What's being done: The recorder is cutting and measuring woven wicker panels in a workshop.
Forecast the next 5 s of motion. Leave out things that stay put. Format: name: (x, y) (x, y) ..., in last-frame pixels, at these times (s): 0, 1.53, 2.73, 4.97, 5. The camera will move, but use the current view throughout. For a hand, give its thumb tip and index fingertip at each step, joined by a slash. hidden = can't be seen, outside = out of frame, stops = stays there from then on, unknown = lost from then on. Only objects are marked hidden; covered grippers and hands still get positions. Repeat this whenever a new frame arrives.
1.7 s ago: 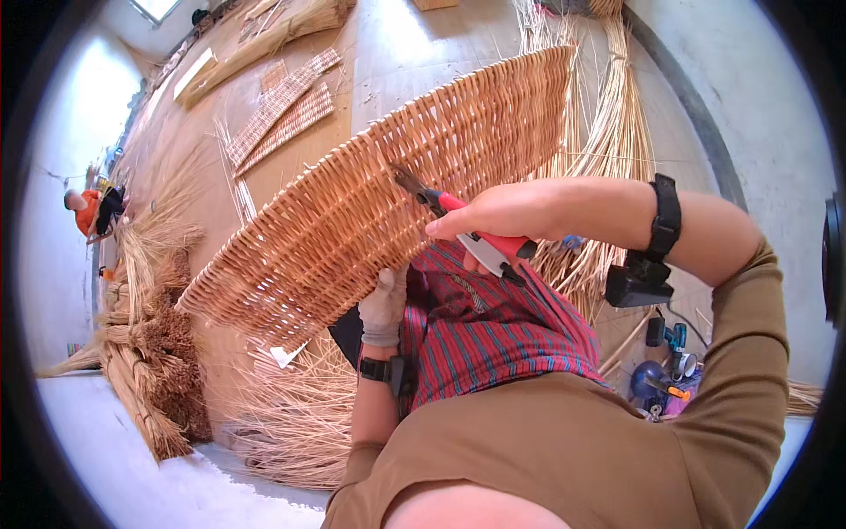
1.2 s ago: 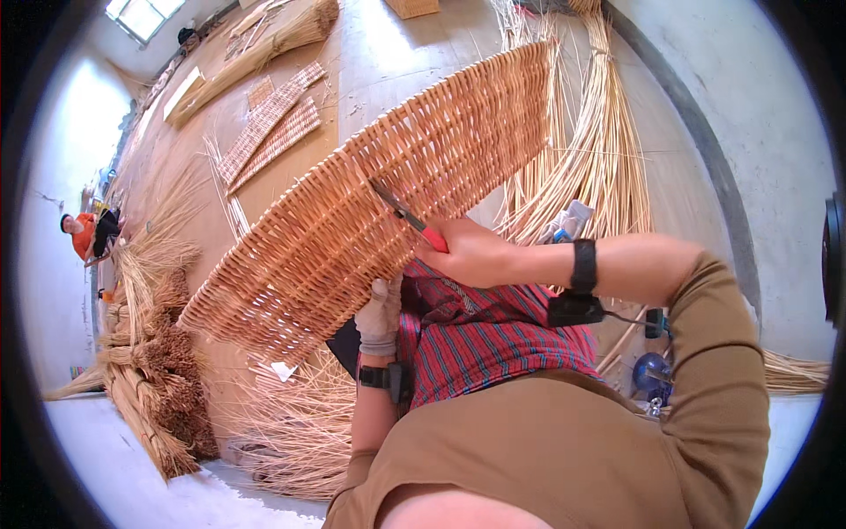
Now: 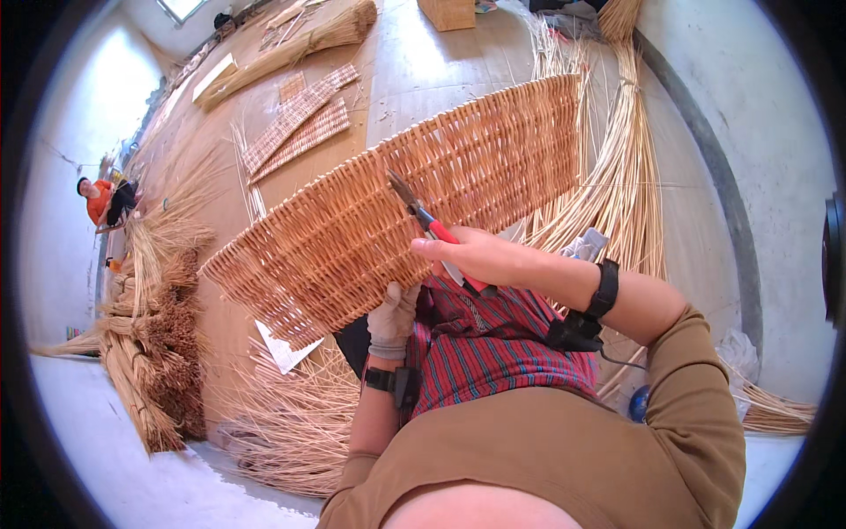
red-handled pruning shears: (431, 225) (516, 165) (504, 228) (476, 224) (477, 226)
large woven wicker panel: (390, 209) (322, 223) (408, 265) (435, 261) (436, 260)
small woven wicker panel: hidden (521, 123) (548, 204) stops
left hand: (394, 286)/(387, 256) (386, 242)/(367, 209) (374, 245)/(338, 222) (399, 257)/(359, 235) (399, 257)/(359, 235)
right hand: (413, 246)/(442, 271) (491, 189)/(507, 211) (487, 255)/(489, 245) (470, 241)/(475, 224) (472, 242)/(479, 226)

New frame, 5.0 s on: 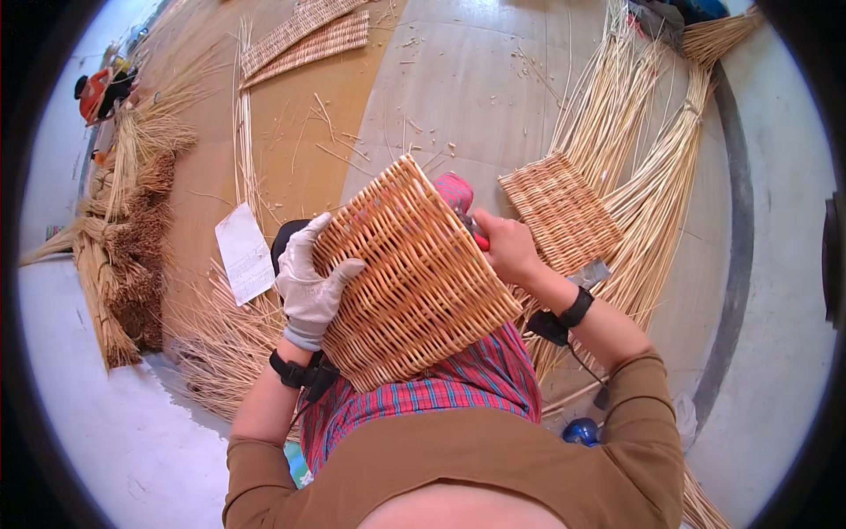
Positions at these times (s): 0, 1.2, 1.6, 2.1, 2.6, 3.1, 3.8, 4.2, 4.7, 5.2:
red-handled pruning shears: (472, 229) (524, 245) (525, 267) (454, 255) (483, 241) (497, 228) (493, 234) (492, 238) stops
large woven wicker panel: (407, 275) (365, 277) (356, 273) (343, 270) (360, 264) stops
left hand: (363, 263)/(321, 220) (442, 286)/(441, 220) (478, 315)/(476, 247) (320, 303)/(284, 275) (329, 290)/(296, 261) (337, 290)/(306, 260) stops
right hand: (460, 249)/(474, 227) (491, 259)/(483, 252) (499, 276)/(493, 282) (444, 266)/(439, 269) (462, 257)/(459, 251) (481, 246)/(476, 243) (472, 256)/(467, 253) (473, 255)/(471, 258) stops

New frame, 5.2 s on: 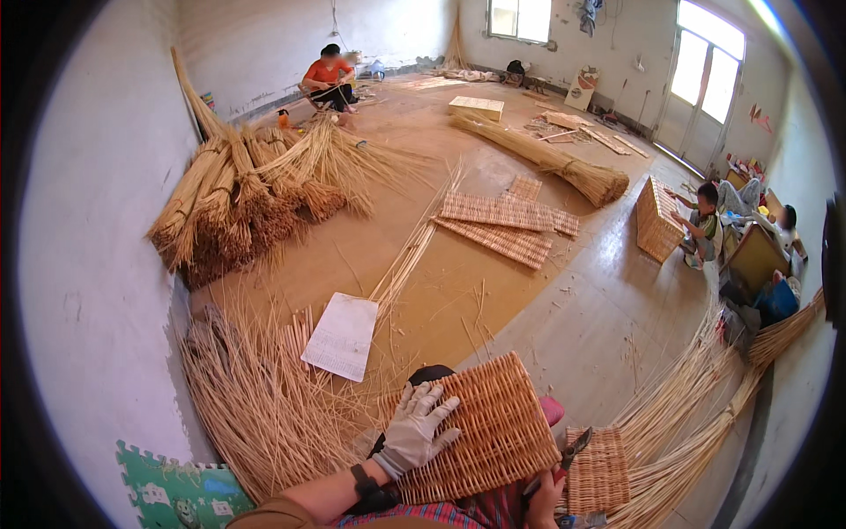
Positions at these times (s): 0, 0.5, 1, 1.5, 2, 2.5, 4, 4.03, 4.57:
red-handled pruning shears: (564, 463) (565, 462) (564, 463) (582, 453) (569, 429) (561, 441) (551, 457) (565, 447) (542, 474)
large woven wicker panel: (473, 428) (473, 429) (473, 429) (464, 427) (454, 416) (465, 425) (480, 426) (481, 426) (467, 442)
left hand: (459, 433)/(454, 399) (459, 433)/(454, 399) (454, 431)/(452, 400) (526, 462)/(544, 416) (527, 448)/(539, 416) (526, 453)/(538, 426) (529, 448)/(543, 422) (528, 446)/(543, 421) (493, 398)/(493, 367)
right hand: (545, 466)/(541, 468) (542, 470)/(542, 467) (541, 471)/(541, 467) (567, 444)/(558, 444) (542, 429)/(534, 431) (535, 436)/(530, 438) (537, 453)/(545, 459) (556, 444)/(559, 451) (521, 474)/(520, 471)

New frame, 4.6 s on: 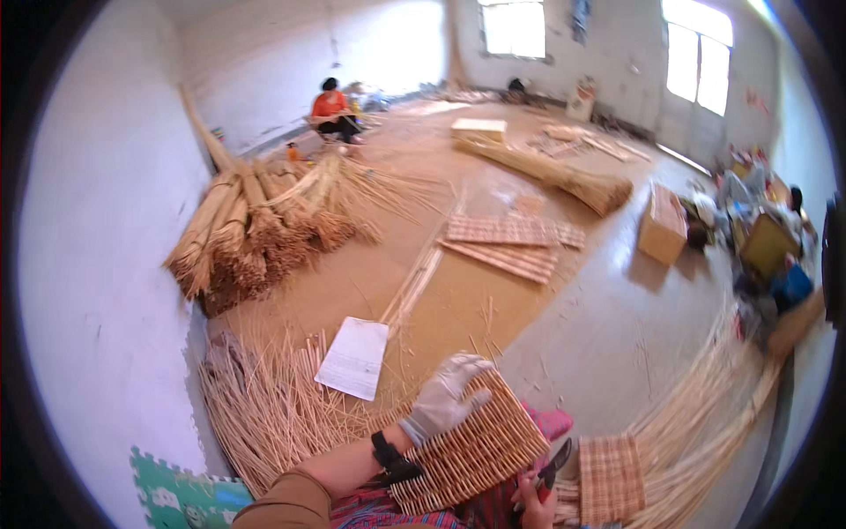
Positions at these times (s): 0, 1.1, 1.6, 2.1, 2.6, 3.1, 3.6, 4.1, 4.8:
red-handled pruning shears: (547, 476) (566, 456) (563, 473) (576, 438) (584, 440) (591, 453) (549, 460) (549, 457) (585, 468)
large woven wicker panel: (465, 443) (487, 395) (495, 424) (497, 418) stops
left hand: (490, 399)/(488, 369) (443, 448)/(470, 410) (547, 460)/(574, 408) (549, 453)/(557, 382) (548, 450)/(556, 381) (547, 446)/(560, 410) (543, 447)/(558, 416) (543, 443)/(561, 410) (547, 440)/(563, 410)
right hand: (525, 476)/(525, 473) (547, 460)/(539, 464) (546, 479)/(568, 470) (571, 455)/(598, 425) (582, 452)/(604, 435) (568, 460)/(582, 451) (536, 465)/(559, 457) (536, 462)/(561, 450) (564, 465)/(562, 464)

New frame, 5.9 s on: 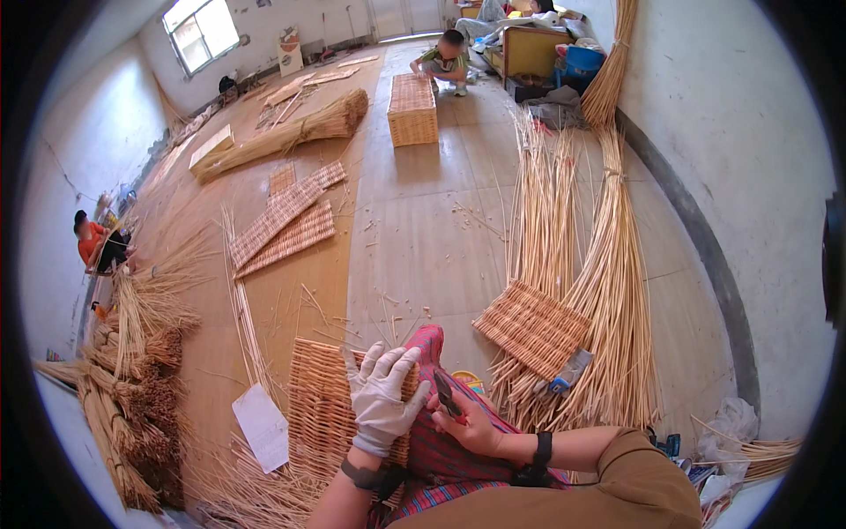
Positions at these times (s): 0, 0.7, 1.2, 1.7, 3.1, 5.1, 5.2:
red-handled pruning shears: (449, 402) (454, 393) (464, 382) (480, 385) (489, 359) (493, 440) (490, 442)
large woven wicker panel: (346, 407) (354, 411) (310, 393) (263, 385) (375, 422) (385, 408) (382, 411)
left hand: (428, 384)/(414, 352) (436, 436)/(391, 376) (288, 448)/(281, 423) (332, 445)/(318, 409) (408, 412)/(383, 370) (386, 441)/(350, 414) (386, 440)/(352, 413)
right hand: (434, 416)/(429, 405) (440, 410)/(436, 398) (446, 400)/(443, 390) (463, 404)/(458, 395) (465, 382)/(465, 387) (477, 451)/(481, 448) (476, 450)/(479, 446)

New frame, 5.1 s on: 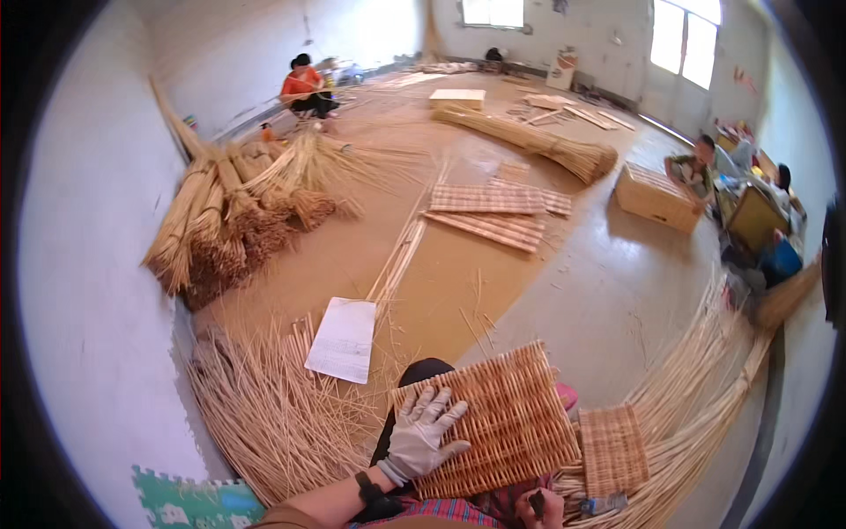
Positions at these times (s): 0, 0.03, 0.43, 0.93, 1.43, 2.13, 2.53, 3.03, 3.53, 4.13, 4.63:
red-handled pruning shears: (537, 503) (534, 503) (534, 499) (520, 503) (515, 503) (516, 505) (518, 506) (521, 505) (542, 496) (534, 501) (538, 503)
left hand: (463, 445)/(455, 404) (464, 445)/(457, 404) (457, 444)/(450, 404) (453, 446)/(442, 403) (449, 442)/(438, 403) (450, 441)/(439, 404) (448, 442)/(440, 405) (446, 438)/(436, 402) (459, 443)/(453, 408) (455, 441)/(446, 408) (450, 438)/(449, 409)
right hand: (519, 503)/(520, 502) (521, 502)/(521, 500) (521, 498)/(516, 500) (505, 506)/(507, 499) (501, 505)/(504, 498) (502, 508)/(504, 498) (503, 509)/(505, 499) (505, 508)/(506, 502) (522, 497)/(521, 498) (514, 503)/(514, 500) (521, 498)/(517, 500)

